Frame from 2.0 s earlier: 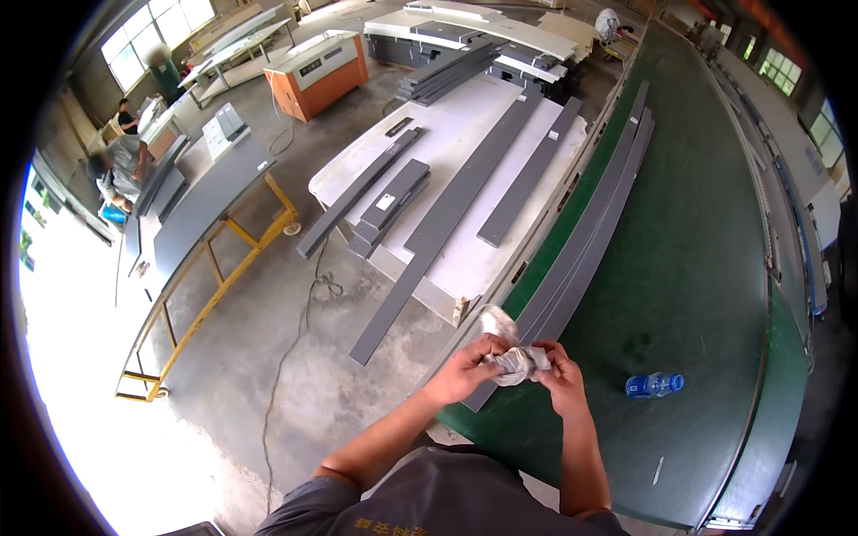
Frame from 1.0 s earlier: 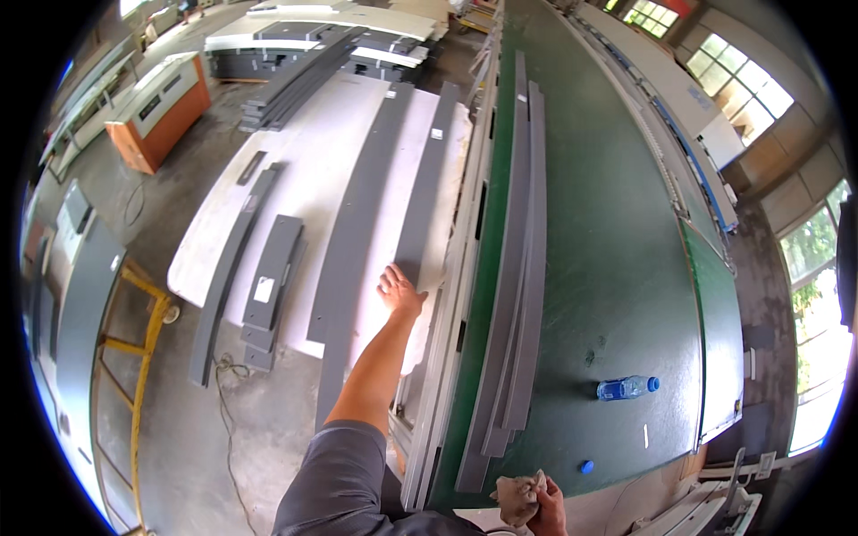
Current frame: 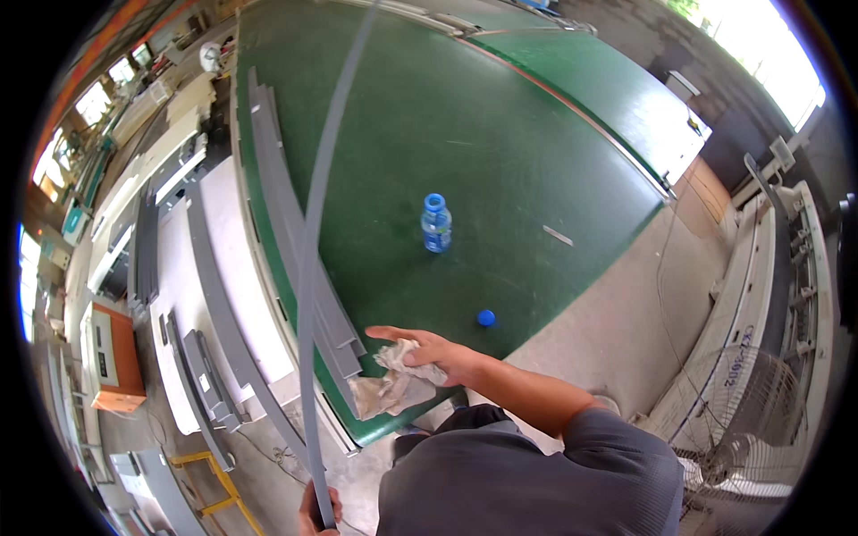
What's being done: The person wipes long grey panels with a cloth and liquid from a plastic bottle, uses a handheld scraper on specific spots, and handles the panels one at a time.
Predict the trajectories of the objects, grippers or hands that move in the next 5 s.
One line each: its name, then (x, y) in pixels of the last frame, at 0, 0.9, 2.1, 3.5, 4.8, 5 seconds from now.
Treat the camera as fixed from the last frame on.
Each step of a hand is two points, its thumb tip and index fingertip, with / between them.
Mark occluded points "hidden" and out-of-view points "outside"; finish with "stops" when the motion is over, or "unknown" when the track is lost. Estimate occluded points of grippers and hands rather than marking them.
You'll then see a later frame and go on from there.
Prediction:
crumpled off-white cloth: (398, 379) (513, 361) (310, 453) (441, 350) (576, 174) (568, 181)
long grey panel: (312, 241) (476, 357) (403, 387) (479, 334) (534, 273) (533, 276)
left hand: (335, 529)/(324, 486) (317, 430)/(361, 412) (301, 422)/(348, 399) (331, 434)/(352, 428) (297, 473)/(304, 480) (296, 475)/(302, 481)
right hand: (408, 360)/(372, 339) (496, 313)/(499, 287) (379, 441)/(354, 397) (437, 351)/(441, 311) (552, 239)/(543, 234) (541, 246)/(534, 246)

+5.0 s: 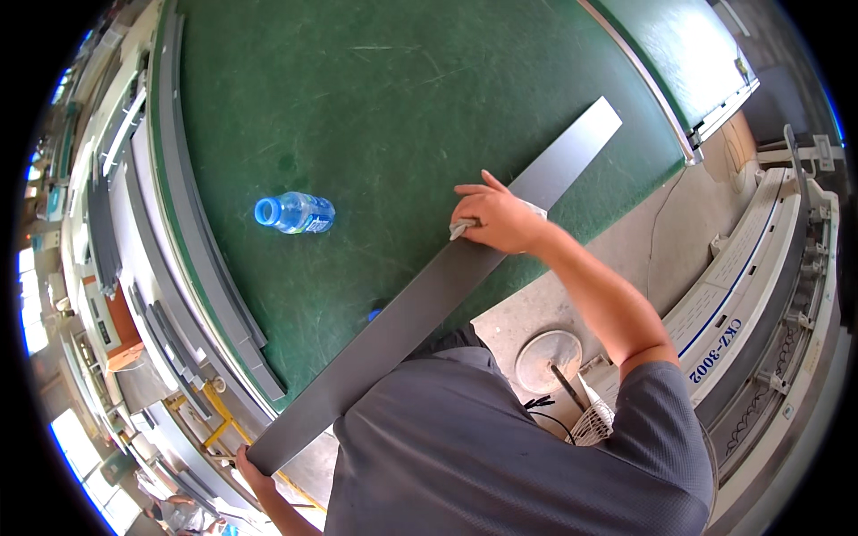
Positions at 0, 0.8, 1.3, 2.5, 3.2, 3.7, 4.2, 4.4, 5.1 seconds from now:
crumpled off-white cloth: (464, 228) (564, 169) (615, 159) stops
long grey panel: (442, 284) (463, 259) (478, 240) (413, 229) (418, 230) (418, 232) (420, 234) (419, 235) (442, 223)
thin metal scraper blade: (486, 193) (486, 193) (486, 193) (528, 230) (528, 175) hidden hidden hidden (365, 296)
left hand: (240, 445)/(247, 447) (249, 435)/(262, 436) (244, 427)/(260, 431) (203, 370)/(205, 366) (209, 375)/(211, 373) (208, 378)/(209, 375) (216, 371)/(221, 368) (217, 370)/(223, 368) (314, 319)/(319, 309)
right hand: (469, 231)/(460, 226) (508, 197)/(518, 152) (543, 172)/(568, 133) (519, 228)/(517, 223) (526, 174)/(524, 173) (528, 176)/(527, 175) (531, 178)/(528, 176) (530, 174)/(526, 174) (383, 303)/(387, 290)

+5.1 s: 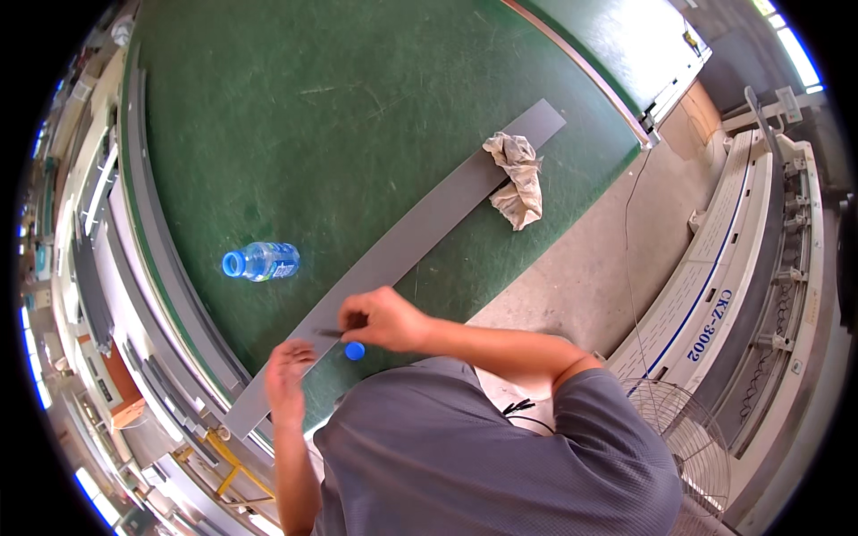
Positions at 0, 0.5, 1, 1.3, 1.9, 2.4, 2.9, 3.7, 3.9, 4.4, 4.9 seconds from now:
crumpled off-white cloth: (516, 180) (516, 180) (486, 184) (487, 186) (482, 177) (442, 147) (361, 245) (229, 421) (254, 430) (196, 509) outside
long grey panel: (394, 255) (394, 255) (395, 253) (396, 255) (409, 243) (386, 275) (355, 302) (358, 293) stops
thin metal scraper blade: (330, 332) (312, 346) (301, 364) (302, 365) (295, 372) (298, 371) (271, 428) (240, 340) (266, 314) (266, 318) (267, 322)
left hand: (292, 359)/(296, 349) (294, 341)/(298, 339) (280, 359)/(284, 358) (282, 359)/(285, 359) (285, 367)/(287, 365) (285, 366)/(292, 362) (256, 417)/(260, 412) (237, 333)/(237, 325) (271, 307)/(268, 304) (268, 383)/(283, 370) (246, 446)/(239, 450)
right hand: (350, 336)/(352, 324) (431, 222)/(429, 214) (466, 206)/(468, 206) (474, 210)/(475, 210) (481, 203)/(482, 203) (453, 205)/(456, 159) (433, 268)/(420, 220) (334, 359)/(317, 346) (361, 318)/(354, 299) (261, 364)/(238, 362) (231, 431)/(229, 420)

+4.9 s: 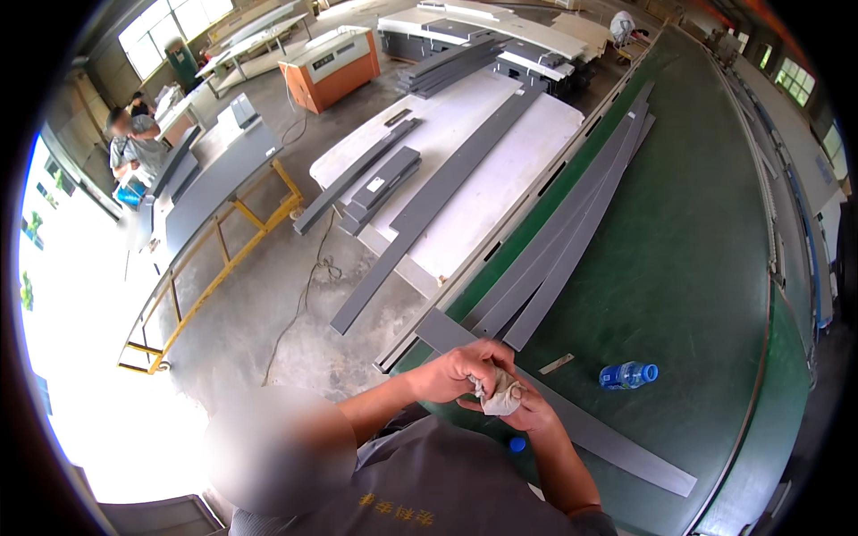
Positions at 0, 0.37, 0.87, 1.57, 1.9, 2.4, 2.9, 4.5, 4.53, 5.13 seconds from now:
crumpled off-white cloth: (499, 393) (513, 371) (494, 369) (586, 455) (564, 452) (663, 372) hidden (657, 298) (656, 299) (644, 375)
extra-long grey panel: (432, 204) (432, 204) (446, 188) (623, 432) (605, 445) (581, 422) (518, 381) (558, 406) stops
blue-labelled plastic bottle: (627, 377) (627, 377) (627, 377) (627, 377) (627, 377) (633, 380) (616, 376) (635, 317) stops
left hand: (486, 388)/(493, 387) (392, 302)/(369, 269) (357, 328)/(348, 303) (358, 336)/(365, 293) (410, 339)/(436, 317) (430, 342)/(450, 318) (483, 374)/(494, 354) (394, 344)/(400, 325) (390, 339)/(395, 320) (372, 271)/(367, 258)
right hand: (519, 382)/(488, 350) (517, 373)/(510, 354) (501, 346)/(486, 343) (622, 445)/(620, 434) (587, 449)/(585, 444) (657, 375)/(667, 363) (650, 364)/(654, 356) (651, 294)/(661, 295) (651, 294)/(661, 295) (638, 369)/(645, 363)

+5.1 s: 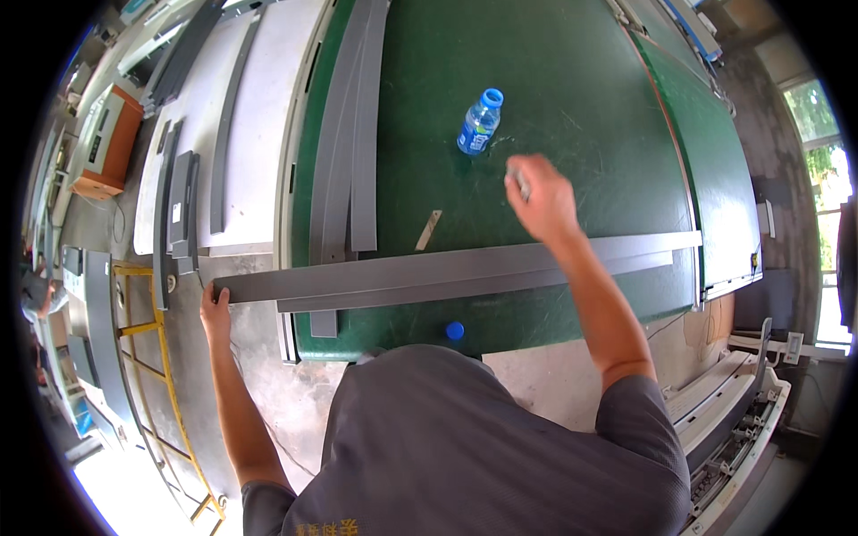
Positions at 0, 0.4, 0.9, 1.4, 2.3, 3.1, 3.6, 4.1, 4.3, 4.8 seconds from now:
crumpled off-white cloth: (519, 184) (490, 242) (524, 249) hidden hidden (394, 255) (511, 240) (482, 249) (653, 245) (646, 240)
extra-long grey panel: (463, 265) (456, 273) (455, 282) (408, 290) (400, 291) (450, 284) (471, 276) (532, 271) (529, 273) (518, 276)
left hand: (221, 290)/(212, 282) (220, 306)/(217, 298) (232, 324)/(235, 310) (209, 305)/(241, 308) (209, 299)/(249, 305) (214, 301)/(231, 297) (390, 306)/(386, 264) (410, 306)/(421, 265) (404, 304)/(412, 260) (527, 274)/(522, 237)
right hand: (507, 182)/(511, 171) (465, 276)/(487, 235) (487, 269)/(516, 238) (266, 338)/(263, 292) (242, 347)/(230, 302) (360, 302)/(379, 260) (482, 273)/(509, 237) (468, 304)/(480, 259) (599, 256)/(619, 238) (603, 250)/(624, 233)

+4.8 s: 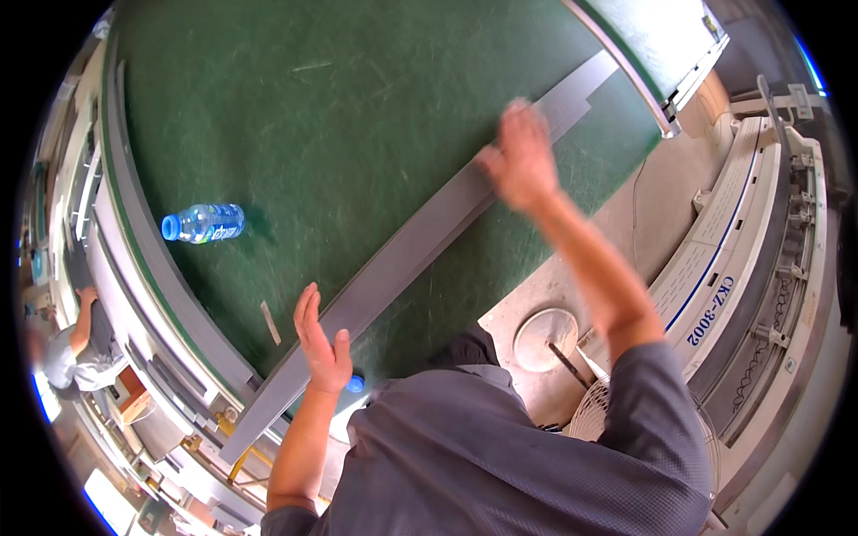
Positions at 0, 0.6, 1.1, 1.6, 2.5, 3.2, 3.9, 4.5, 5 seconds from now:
crumpled off-white cloth: (517, 114) (485, 122) (502, 109) (581, 61) (595, 43) (617, 57) (357, 279) (342, 307) (353, 301)
extra-long grey panel: (422, 239) (445, 206) (473, 186) (485, 174) (493, 165) (472, 190) (321, 347) stops
narrow long grey panel: (134, 328) (134, 328) (134, 328) (134, 328) (134, 328) (134, 328) (134, 328) (142, 316) (100, 349)
left hand: (346, 327)/(315, 291) (396, 286)/(373, 246) (404, 293)/(363, 264) (402, 287)/(362, 257) (401, 289)/(364, 259) (401, 285)/(372, 249) (212, 443)/(204, 447) (219, 360)/(205, 364) (195, 414)/(186, 414)
right hand: (460, 176)/(478, 129) (463, 186)/(473, 139) (523, 116)/(534, 77) (544, 112)/(560, 76) (565, 57)/(591, 38) (571, 71)/(591, 48) (378, 329)/(346, 289) (367, 344)/(332, 311) (364, 327)/(340, 297)

